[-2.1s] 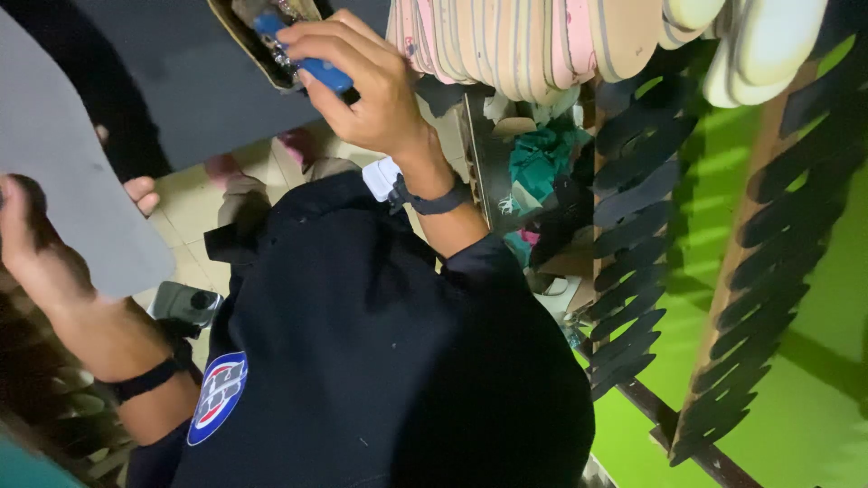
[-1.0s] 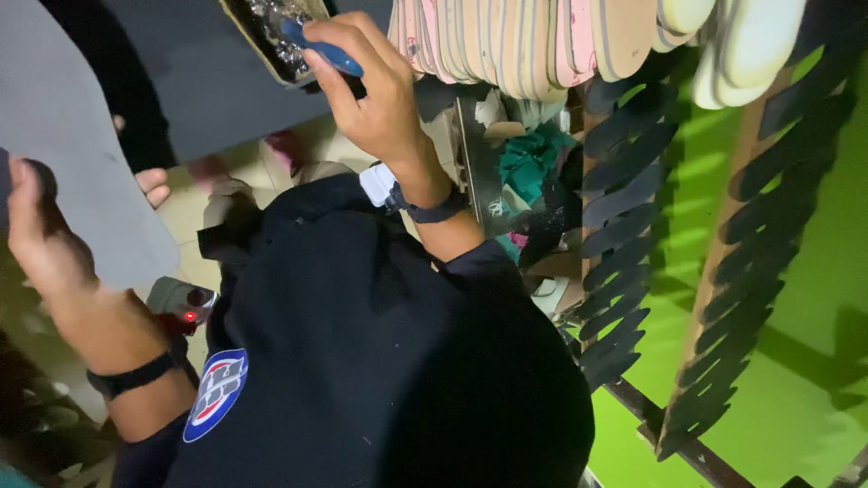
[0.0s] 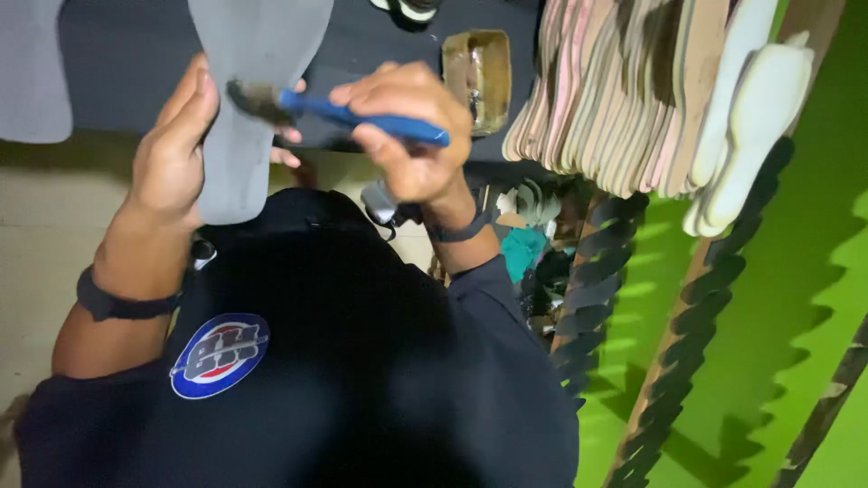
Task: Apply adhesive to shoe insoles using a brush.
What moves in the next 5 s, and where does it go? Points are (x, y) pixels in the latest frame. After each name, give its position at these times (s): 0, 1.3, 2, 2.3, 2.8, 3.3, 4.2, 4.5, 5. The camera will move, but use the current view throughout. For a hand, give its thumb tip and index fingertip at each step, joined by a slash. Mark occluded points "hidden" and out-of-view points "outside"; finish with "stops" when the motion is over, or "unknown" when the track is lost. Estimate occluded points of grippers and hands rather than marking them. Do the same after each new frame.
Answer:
blue-handled brush: (339, 114) (256, 158) (334, 77) (268, 190) (316, 164) (262, 198) (269, 206) (312, 120) (275, 195)
grey insole: (251, 75) (202, 84) (244, 83) (215, 69) (236, 83) (216, 72) (193, 69) (230, 70) (221, 66)
left hand: (200, 76)/(249, 54) (144, 47)/(212, 38) (199, 74)/(249, 67) (153, 42)/(216, 29) (180, 59)/(227, 44) (154, 53)/(206, 33) (126, 34)/(189, 24) (180, 66)/(228, 55) (169, 58)/(208, 37)
right hand: (360, 126)/(365, 101) (257, 196)/(264, 179) (323, 124)/(337, 98) (271, 230)/(274, 209) (335, 168)/(331, 152) (270, 242)/(274, 220) (282, 235)/(278, 215) (321, 138)/(328, 116) (279, 226)/(282, 210)

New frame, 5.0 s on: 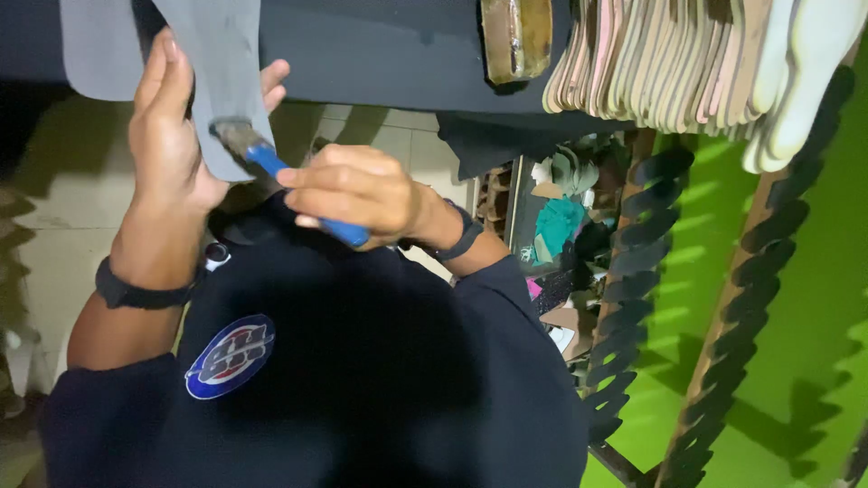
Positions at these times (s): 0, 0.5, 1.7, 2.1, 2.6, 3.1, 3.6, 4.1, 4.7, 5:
blue-handled brush: (289, 180) (362, 135) (486, 13) (499, 21) (452, 67) outside outside (344, 99) (491, 4) (500, 21)
grey insole: (221, 54) (285, 45) (237, 3) (204, 20) (254, 12) (210, 45) (198, 49) (215, 24) (219, 47) (195, 49)
left hand: (169, 50)/(205, 25) (242, 42)/(276, 32) (218, 60)/(228, 27) (188, 70)/(197, 30) (216, 72)/(236, 7) (169, 86)/(204, 13) (139, 82)/(202, 24) (151, 57)/(212, 19) (181, 82)/(219, 57) (165, 93)/(196, 64)
right hand: (296, 213)/(297, 195) (371, 164)/(379, 146) (477, 20)/(484, 2) (495, 26)/(501, 13) (479, 79)/(485, 60) (292, 52)/(297, 28) (321, 15)/outside (354, 131)/(366, 108) (495, 9)/outside (492, 27)/(497, 9)

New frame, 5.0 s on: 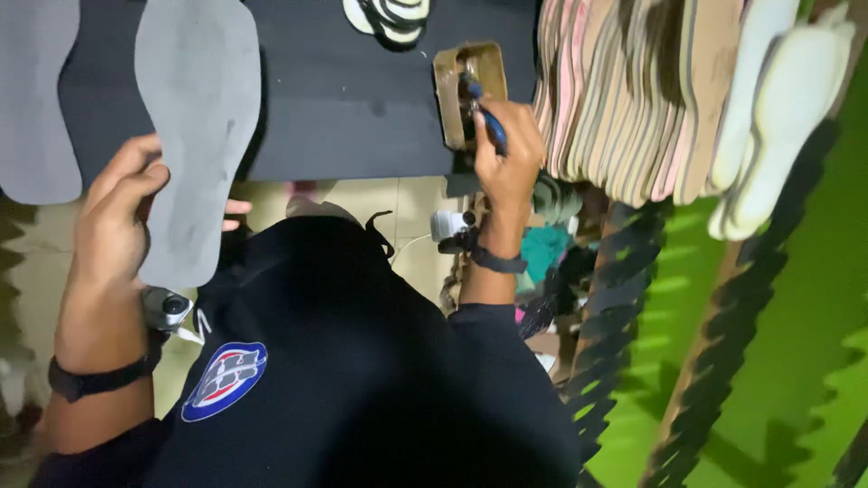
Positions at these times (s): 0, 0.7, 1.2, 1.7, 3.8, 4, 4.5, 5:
blue-handled brush: (484, 111) (479, 115) (479, 122) (494, 123) (495, 148) (482, 156) (484, 161) (492, 143)
grey insole: (194, 129) (204, 146) (123, 158) (52, 164) hidden hidden hidden hidden
left hand: (160, 171)/(194, 140) (173, 183)/(194, 155) (90, 209)/(114, 171) (26, 214)/(45, 170) (215, 72)/(232, 54) (349, 13)/(369, 14) outside outside
right hand: (477, 115)/(482, 101) (474, 119)/(478, 106) (477, 128)/(480, 114) (495, 125)/(500, 114) (496, 163)/(508, 151) (476, 162)/(487, 151) (477, 162)/(488, 149) (484, 146)/(493, 130)

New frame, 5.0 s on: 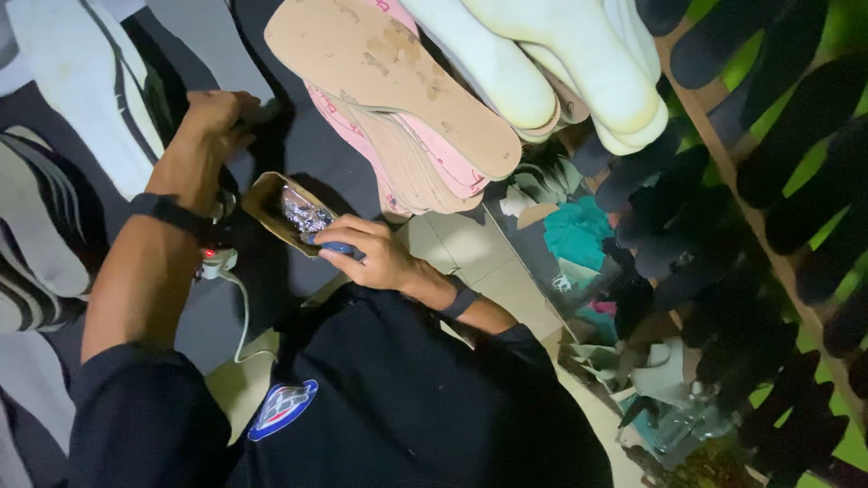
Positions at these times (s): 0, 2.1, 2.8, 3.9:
blue-handled brush: (332, 245) (333, 258) (327, 202) (391, 183)
grey insole: (210, 43) (256, 136) (215, 290) (185, 329)
left hand: (256, 97)/(250, 100) (242, 144)/(252, 160) (226, 319)/(232, 302) (199, 354)/(188, 310)
right hand: (327, 254)/(320, 239) (336, 259)/(328, 250) (332, 206)/(328, 196) (388, 176)/(389, 171)

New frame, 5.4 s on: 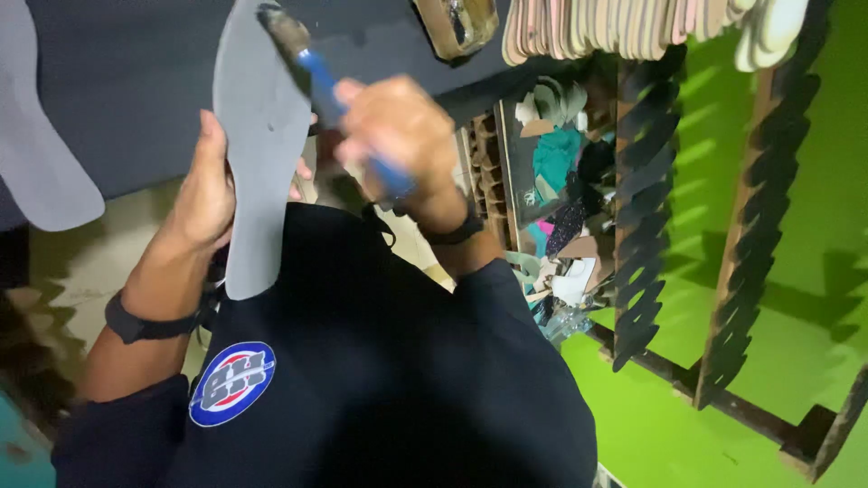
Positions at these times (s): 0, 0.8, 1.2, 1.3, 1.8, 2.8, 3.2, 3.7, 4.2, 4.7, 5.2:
blue-handled brush: (332, 102) (286, 182) (348, 59) (321, 99) (381, 62) (418, 45) (372, 65) (366, 26) (385, 16) (393, 12) outside
grey insole: (262, 136) (221, 120) (258, 121) (256, 122) (274, 105) (176, 123) (191, 127) (197, 124) (190, 128) (186, 124) (188, 117)
left hand: (197, 107)/(300, 116) (149, 97)/(258, 82) (185, 96)/(295, 105) (184, 89)/(287, 93) (199, 64)/(303, 72) (117, 89)/(196, 65) (129, 110)/(207, 84) (156, 119)/(210, 87) (146, 130)/(204, 96) (153, 124)/(204, 97) (160, 131)/(209, 95)
right hand: (339, 145)/(358, 118) (300, 211)/(305, 191) (349, 91)/(357, 67) (322, 141)/(332, 119) (399, 87)/(402, 56) (421, 39)/(423, 25) (364, 71)/(365, 58) (364, 24)/(368, 6) (376, 21)/outside (383, 14)/outside (374, 2)/outside

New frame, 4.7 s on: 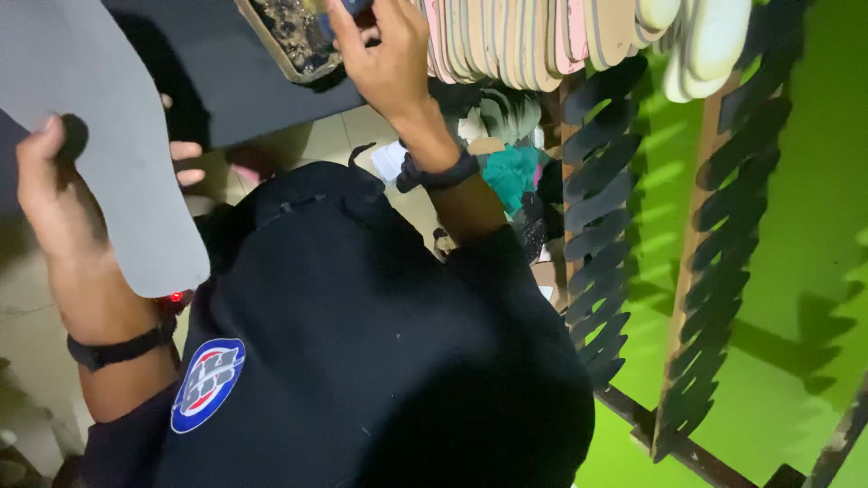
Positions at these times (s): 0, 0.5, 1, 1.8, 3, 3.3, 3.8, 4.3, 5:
blue-handled brush: (342, 8) outside outside (428, 87) (222, 93) (226, 183) (286, 118) (263, 171) (247, 181)
grey insole: (106, 136) (110, 127) (117, 107) (170, 118) (153, 144) (164, 129) (189, 134) (178, 141) (170, 158)
left hand: (58, 139)/(131, 104) (70, 145)/(139, 101) (88, 125)/(156, 83) (73, 107)/(220, 86) (53, 136)/(196, 114) (69, 102)/(217, 111) (100, 112)/(224, 105) (80, 117)/(210, 106) (63, 144)/(202, 132)
right hand: (331, 11)/outside outside outside (449, 101)/(461, 77) (250, 125)/(255, 88) (232, 221)/(242, 195) (299, 156)/(310, 125) (274, 185)/(272, 159) (261, 198)/(254, 169)

